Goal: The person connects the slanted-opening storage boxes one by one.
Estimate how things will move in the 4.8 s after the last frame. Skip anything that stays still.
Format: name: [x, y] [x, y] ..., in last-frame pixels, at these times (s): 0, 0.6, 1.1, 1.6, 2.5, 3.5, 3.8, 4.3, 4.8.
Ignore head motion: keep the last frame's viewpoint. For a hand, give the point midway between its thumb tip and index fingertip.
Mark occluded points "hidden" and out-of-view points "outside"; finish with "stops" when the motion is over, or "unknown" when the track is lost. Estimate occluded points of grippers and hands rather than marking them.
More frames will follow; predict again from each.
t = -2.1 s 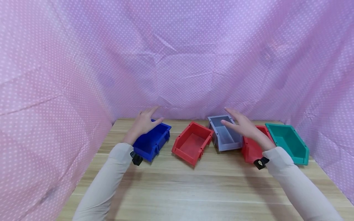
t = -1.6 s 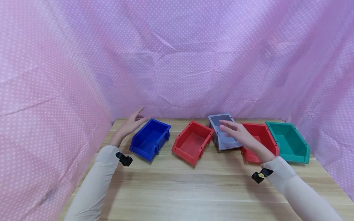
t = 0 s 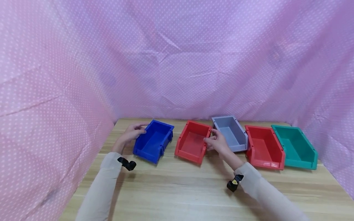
red storage bin: [193, 142] [194, 141] [197, 136] [191, 128] [188, 132] stops
right hand: [207, 135] [207, 132] [209, 124] [203, 119] [200, 124] [199, 123] [198, 121] stops

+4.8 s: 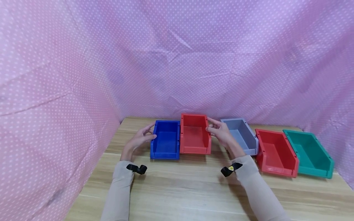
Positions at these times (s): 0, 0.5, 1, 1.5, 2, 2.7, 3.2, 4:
right hand: [206, 123] [205, 125] [206, 123] [205, 124] [208, 122] [182, 122] [180, 128] [179, 131]

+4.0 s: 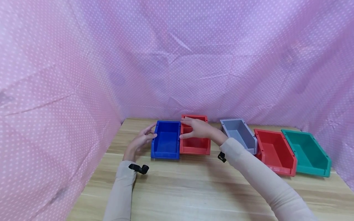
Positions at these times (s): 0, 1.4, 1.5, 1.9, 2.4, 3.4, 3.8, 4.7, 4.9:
right hand: [179, 131] [179, 132] [179, 132] [180, 133] [179, 133] [178, 138] stops

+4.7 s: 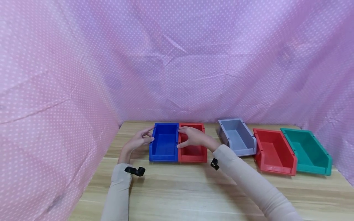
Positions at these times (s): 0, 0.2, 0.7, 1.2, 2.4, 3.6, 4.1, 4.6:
gray storage bin: [237, 137] [237, 137] [237, 137] [237, 137] [237, 138] [231, 142] [232, 141] [226, 135]
right hand: [176, 139] [176, 140] [188, 131] [229, 122] [246, 125] [240, 131] [242, 130] [236, 125]

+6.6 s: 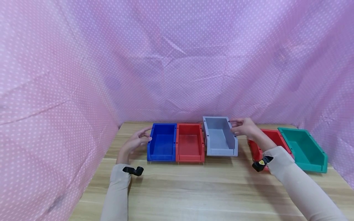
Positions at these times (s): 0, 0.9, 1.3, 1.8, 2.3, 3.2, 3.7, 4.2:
right hand: [229, 126] [229, 126] [230, 125] [218, 121] [205, 129] [203, 133] [202, 137] [202, 139]

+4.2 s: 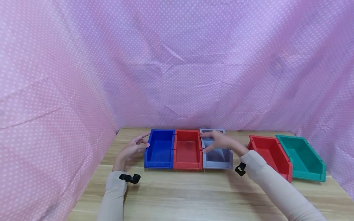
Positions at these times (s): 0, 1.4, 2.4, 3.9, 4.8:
right hand: [200, 145] [200, 147] [227, 135] [277, 146] [275, 146]

